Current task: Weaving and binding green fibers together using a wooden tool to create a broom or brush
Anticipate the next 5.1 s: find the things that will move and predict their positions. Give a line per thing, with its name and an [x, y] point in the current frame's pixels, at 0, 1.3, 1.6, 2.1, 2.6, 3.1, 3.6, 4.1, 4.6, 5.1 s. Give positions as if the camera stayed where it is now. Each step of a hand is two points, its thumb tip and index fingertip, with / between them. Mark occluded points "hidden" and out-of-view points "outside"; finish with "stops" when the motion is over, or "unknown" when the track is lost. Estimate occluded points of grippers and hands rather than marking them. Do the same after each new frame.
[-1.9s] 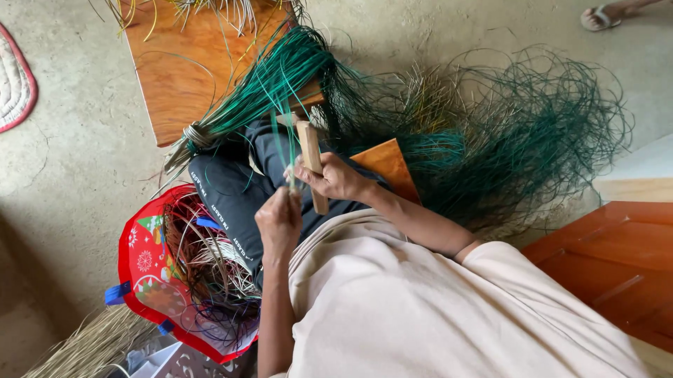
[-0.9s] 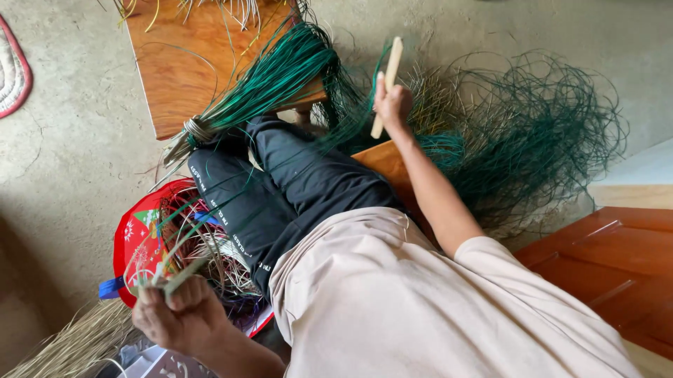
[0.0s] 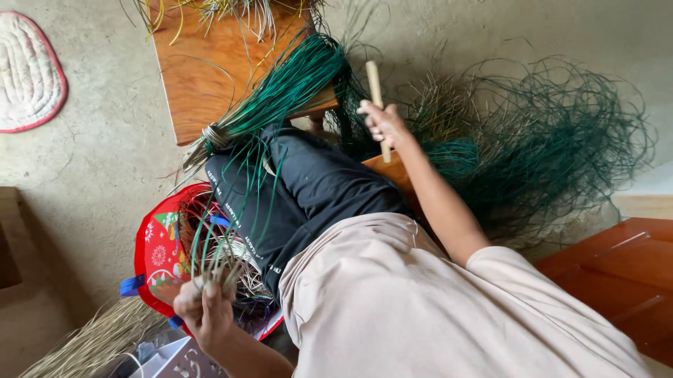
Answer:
flat wooden stick: [379, 110] [570, 32] [394, 106] [309, 184] [343, 97] [381, 99] [325, 178] [310, 129] [394, 80] [436, 52]
small bunch of green fiber strands: [237, 210] [309, 142] [318, 164] [305, 196] [338, 181] [307, 184] [302, 179] [301, 185] [283, 199] [240, 187]
left hand: [211, 287]/[216, 299] [163, 273]/[158, 261] [304, 200]/[298, 217] [313, 202]/[306, 220] [335, 226]/[336, 254] [293, 214]/[302, 235] [322, 212]/[312, 229] [308, 213]/[320, 240] [167, 301]/[178, 331] [228, 230]/[246, 236]
right hand: [362, 104]/[360, 112] outside [371, 100]/[370, 106] [290, 194]/[309, 193] [328, 88]/[333, 107] [366, 106]/[365, 106] [305, 203]/[313, 201] [289, 125]/[302, 150] [386, 61]/[387, 87] [438, 21]/[420, 28]

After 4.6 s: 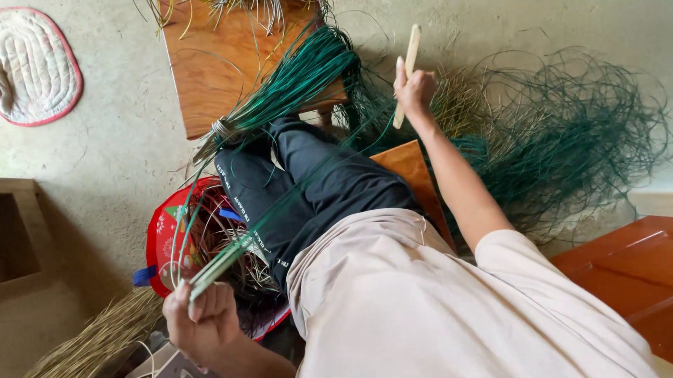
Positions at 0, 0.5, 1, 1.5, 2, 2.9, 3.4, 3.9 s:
flat wooden stick: [407, 76] [450, 46] [365, 161] [303, 185] [334, 118] [461, 53] [359, 191] [341, 121]
small bunch of green fiber strands: [294, 194] [253, 181] [310, 156] [334, 158] [325, 177] [240, 175] [317, 146] [326, 170]
left hand: [182, 290]/[193, 319] [241, 224]/[258, 229] [310, 194]/[313, 198] [305, 216]/[302, 212] [327, 225]/[322, 260] [232, 230]/[247, 224] [291, 185]/[305, 208] [327, 199]/[340, 228]
right hand: [399, 57]/[401, 83] [452, 15]/[434, 22] [334, 176]/[328, 169] [293, 190]/[309, 196] [314, 107]/[324, 141] [465, 24]/[437, 40] [345, 197]/[313, 174] [320, 125]/[324, 156]

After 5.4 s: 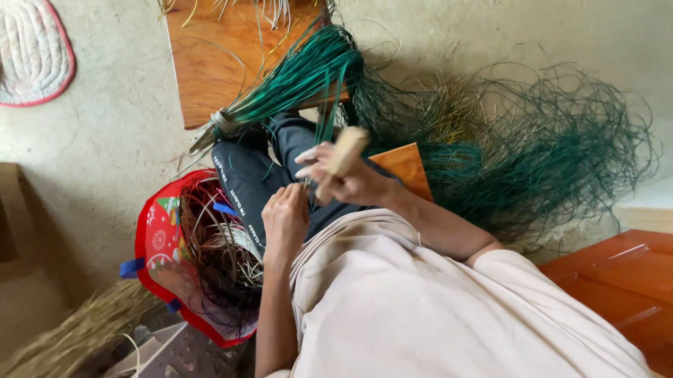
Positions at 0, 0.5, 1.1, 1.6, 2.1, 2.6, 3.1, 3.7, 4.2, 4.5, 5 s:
flat wooden stick: [341, 163] [306, 156] [410, 76] [361, 184] [341, 118] [436, 58] [365, 106] [306, 134] [380, 92] [320, 156] [342, 122]
small bunch of green fiber strands: [321, 142] [322, 154] [306, 190] [307, 154] [323, 169] [319, 184] [303, 147] [310, 182] [268, 192] [234, 239] [326, 185]
left hand: [306, 190]/[306, 196] [316, 196]/[307, 219] [209, 273]/[202, 288] [284, 204]/[296, 218] [324, 208]/[332, 232] [250, 277]/[232, 282] [300, 200]/[294, 212] [317, 211]/[315, 241] [124, 333]/[90, 308] [315, 207]/[299, 181] [312, 212]/[319, 229]
right hand: [316, 173]/[305, 179] [291, 172]/[311, 183] [403, 67]/[401, 89] [348, 146]/[340, 149] [320, 131]/[312, 134] [425, 47]/[416, 66] [349, 134]/[359, 123] [292, 152]/[308, 160] [368, 90]/[376, 111] [311, 159]/[327, 166] [327, 125]/[344, 130]

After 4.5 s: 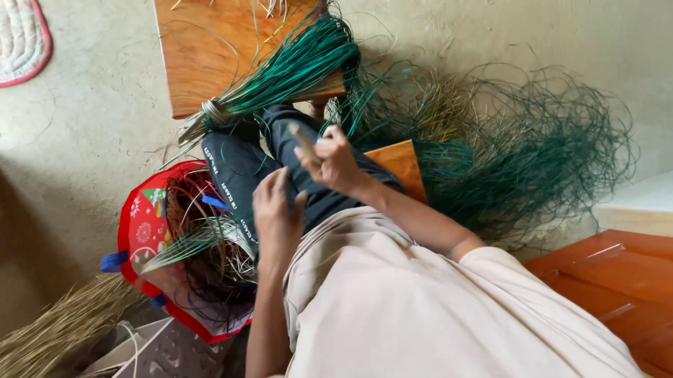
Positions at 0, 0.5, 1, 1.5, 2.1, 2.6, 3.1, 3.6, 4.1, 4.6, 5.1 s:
flat wooden stick: [306, 147] [329, 113] [453, 36] [416, 50] [278, 178] [354, 79] [397, 42] [337, 181] [321, 124] [418, 27] [312, 165]
small bunch of green fiber strands: [216, 233] [312, 177] [261, 188] [304, 164] [287, 193] [327, 172] [309, 168] [296, 166] [306, 170] [353, 157] [306, 191]
left hand: [301, 199]/[285, 172] [299, 205]/[306, 223] [65, 333]/[91, 342] [294, 193]/[294, 189] [293, 202]/[295, 202] [307, 236]/[312, 247] [292, 191]/[303, 197] [286, 192]/[294, 203] [306, 191]/[320, 203] [311, 242]/[315, 251] [304, 195]/[307, 194]
right hand: [297, 150]/[313, 158] [313, 115]/[331, 121] [449, 24]/[447, 39] [403, 64]/[402, 65] [280, 189]/[299, 190] [340, 73]/[355, 74] [380, 31]/[377, 41] [314, 184]/[285, 170] [302, 129]/[308, 147] [404, 21]/[403, 41] [294, 168]/[299, 177]

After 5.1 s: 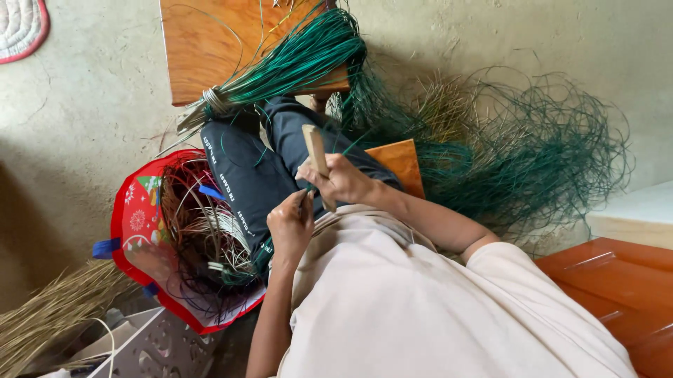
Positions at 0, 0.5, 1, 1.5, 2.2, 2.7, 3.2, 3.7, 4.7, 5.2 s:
flat wooden stick: [319, 166] [300, 157] [398, 54] [327, 178] [333, 114] [405, 44] [301, 174] [328, 96] [306, 190] [380, 60]
small bunch of green fiber strands: [311, 191] [308, 195] [331, 169] [292, 182] [314, 179] [313, 175] [299, 198] [323, 186] [297, 203] [327, 171]
left hand: [309, 195]/[311, 195] [308, 198]/[310, 210] [287, 240]/[296, 247] [280, 193]/[291, 202] [313, 208]/[327, 220] [296, 227]/[299, 224] [300, 206]/[301, 206] [316, 231]/[322, 245] [295, 210]/[305, 218] [289, 252]/[300, 264]
right hand: [300, 168]/[304, 178] [289, 166]/[311, 182] [389, 42]/[387, 71] [306, 179]/[300, 174] [313, 117]/[317, 127] [390, 33]/[394, 44] [288, 183]/[301, 184] [319, 102]/[334, 114] [290, 196]/[296, 199] [361, 54]/[365, 74]

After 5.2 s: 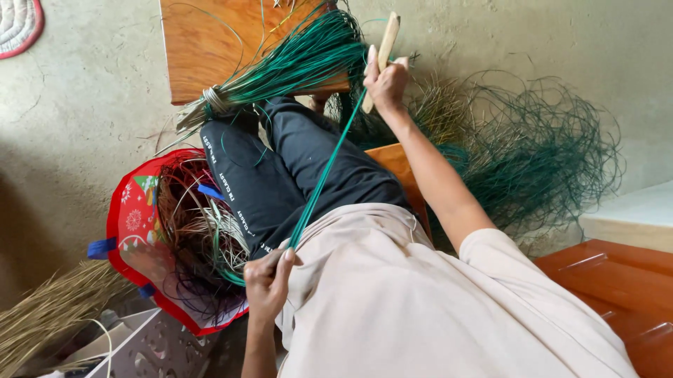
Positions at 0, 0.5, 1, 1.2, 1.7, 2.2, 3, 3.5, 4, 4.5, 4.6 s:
flat wooden stick: [381, 61] [306, 177] [275, 188] [282, 146] [295, 123] [271, 177] [413, 67] [351, 155] [307, 189] [377, 64] [404, 44]
small bunch of green fiber strands: [328, 170] [292, 207] [289, 213] [289, 205] [282, 197] [282, 193] [283, 184] [294, 163] [297, 200] [334, 168] [337, 165]
left hand: [290, 250]/[301, 262] [295, 210]/[299, 212] [289, 220]/[291, 232] [292, 230]/[293, 248] [264, 225]/[228, 204] [291, 202]/[292, 210] [160, 295]/[171, 293] [276, 185]/[291, 195] [290, 194]/[301, 209] [309, 238]/[317, 257] [297, 245]/[305, 263]
right hand: [362, 55]/[366, 75] [297, 198]/[299, 190] [267, 198]/[293, 205] [269, 154]/[291, 164] [295, 129]/[302, 135] [272, 182]/[292, 186] [408, 49]/[403, 68] [331, 152]/[319, 146] [294, 183]/[293, 185] [368, 51]/[367, 67] [393, 29]/[389, 51]

